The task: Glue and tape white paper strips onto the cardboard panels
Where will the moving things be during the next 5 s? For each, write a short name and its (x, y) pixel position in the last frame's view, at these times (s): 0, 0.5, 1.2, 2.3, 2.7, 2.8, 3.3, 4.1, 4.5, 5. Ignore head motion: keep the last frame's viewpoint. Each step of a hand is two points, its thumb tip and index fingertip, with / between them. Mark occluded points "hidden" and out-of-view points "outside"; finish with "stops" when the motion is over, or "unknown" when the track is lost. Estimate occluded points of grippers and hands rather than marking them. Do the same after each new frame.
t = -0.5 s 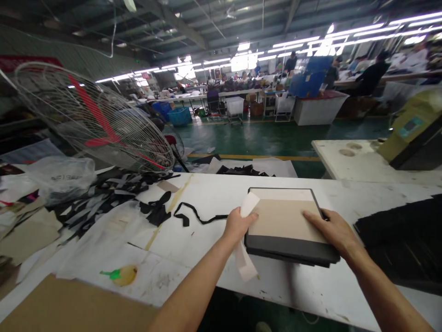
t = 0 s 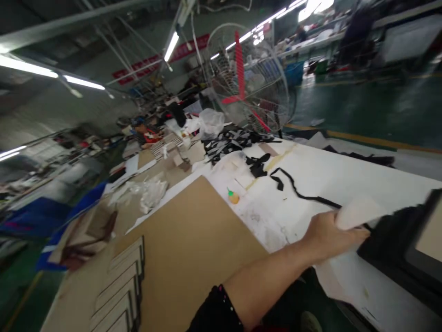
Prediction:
bundle of white paper strips: (338, 242) (181, 312) outside outside outside outside outside outside outside outside
left hand: (370, 237)/(352, 226) (193, 282)/(194, 282) (144, 301)/(156, 299) outside outside outside outside outside outside outside

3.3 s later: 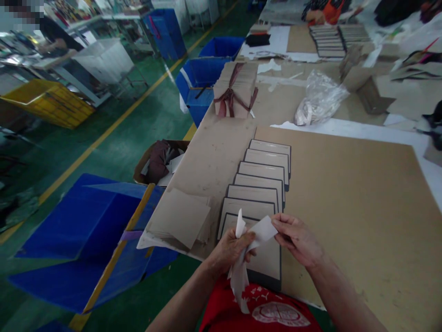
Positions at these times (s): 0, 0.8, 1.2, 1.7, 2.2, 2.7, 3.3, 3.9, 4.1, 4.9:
bundle of white paper strips: (239, 260) (208, 256) (214, 266) (225, 264) (221, 257) (219, 254) (223, 258) (209, 257) (214, 259) (222, 235)
white paper strip: (258, 234) (277, 207) (258, 220) (246, 212) (255, 224) (251, 218) (249, 218) (249, 236) (249, 243) (252, 227)
left hand: (257, 233)/(253, 244) (201, 223)/(206, 228) (217, 227)/(216, 239) (219, 224)/(229, 220) (230, 238)/(227, 218) (221, 220)/(225, 221) (234, 233)/(234, 223) (223, 234)/(216, 239) (225, 236)/(219, 240) (228, 220)/(222, 219)
right hand: (270, 220)/(273, 228) (294, 199)/(296, 194) (279, 200)/(282, 205) (268, 209)/(267, 203) (269, 203)/(273, 205) (259, 200)/(266, 206) (252, 205)/(258, 207) (273, 233)/(275, 239) (274, 243)/(275, 249) (274, 231)/(277, 237)

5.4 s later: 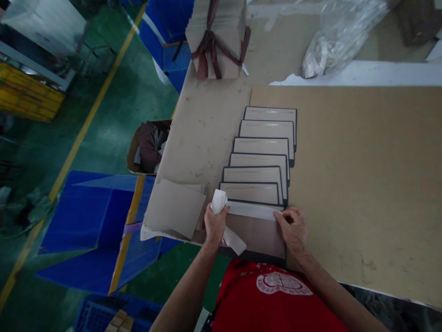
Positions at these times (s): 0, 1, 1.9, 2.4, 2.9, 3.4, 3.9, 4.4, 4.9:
bundle of white paper strips: (224, 221) (225, 220) (223, 244) (227, 244) (229, 238) (220, 233) (218, 209) (219, 206) (216, 206)
white paper strip: hidden hidden hidden (245, 212) (262, 212) (257, 208) (249, 192) (248, 190) (247, 187)
left hand: (227, 206)/(220, 205) (227, 205)/(220, 204) (231, 219)/(234, 226) (241, 226)/(240, 220) (246, 230)/(244, 205) (234, 214)/(227, 215) (225, 190)/(221, 192) (223, 188)/(220, 190) (218, 187)/(217, 186)
right hand: (277, 212)/(280, 218) (276, 208)/(283, 214) (245, 210)/(244, 209) (260, 194)/(265, 199) (271, 203)/(272, 208) (285, 197)/(284, 200) (273, 190)/(274, 194) (269, 187)/(273, 193) (267, 190)/(270, 194)

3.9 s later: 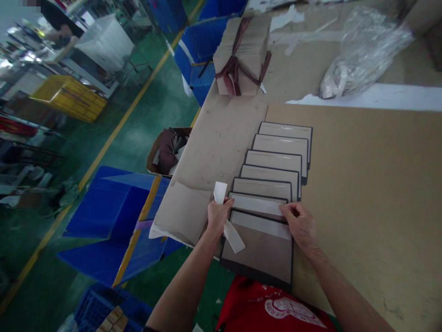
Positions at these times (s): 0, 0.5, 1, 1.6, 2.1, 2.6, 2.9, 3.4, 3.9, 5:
bundle of white paper strips: (225, 218) (226, 215) (223, 214) (244, 244) (243, 245) (226, 241) (220, 223) (224, 213) stops
white paper strip: (257, 205) (256, 203) (255, 200) (262, 222) (270, 250) (265, 228) (256, 212) (253, 202) stops
left hand: (234, 200)/(229, 201) (232, 197)/(228, 198) (227, 195)/(226, 194) (245, 255)/(258, 222) (255, 255)/(260, 244) (244, 236)/(242, 231) (233, 205)/(228, 206) (232, 199)/(229, 199) stops
right hand: (282, 206)/(283, 210) (278, 202)/(282, 209) (276, 205)/(278, 210) (260, 240)/(257, 248) (286, 234)/(290, 243) (289, 220)/(291, 224) (281, 210)/(283, 216) (276, 202)/(279, 209) (278, 202)/(281, 207) (277, 197)/(282, 205)

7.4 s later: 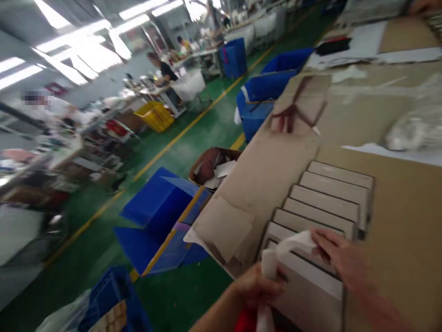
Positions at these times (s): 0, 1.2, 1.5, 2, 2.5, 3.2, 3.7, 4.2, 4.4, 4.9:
bundle of white paper strips: (267, 288) (278, 268) (276, 269) (273, 258) (279, 256) (285, 272) (273, 251) (264, 235) (261, 229) (269, 242)
white paper strip: hidden hidden hidden hidden hidden (298, 245) (305, 260) (305, 250) (305, 247) (310, 244)
left hand: (287, 302)/(288, 286) (298, 260)/(292, 263) (290, 252)/(295, 260) (289, 244)/(284, 246) (291, 241)/(286, 243) (298, 251)/(301, 256) unknown
right hand: (315, 233)/(310, 235) (298, 236)/(302, 251) (298, 243)/(296, 256) (326, 257)/(323, 279) unknown

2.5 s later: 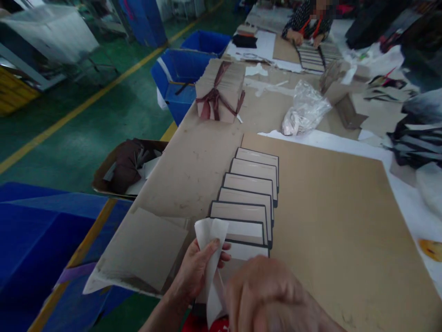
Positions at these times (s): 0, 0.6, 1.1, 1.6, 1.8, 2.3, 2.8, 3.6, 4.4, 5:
bundle of white paper strips: (212, 261) (217, 279) (205, 259) (194, 243) (191, 238) (203, 246) (207, 230) (206, 225) stops
white paper strip: hidden (228, 241) (235, 252) (235, 242) (235, 239) (240, 230) (237, 214) (240, 210) stops
left hand: (221, 239)/(219, 241) (227, 250)/(232, 249) unknown

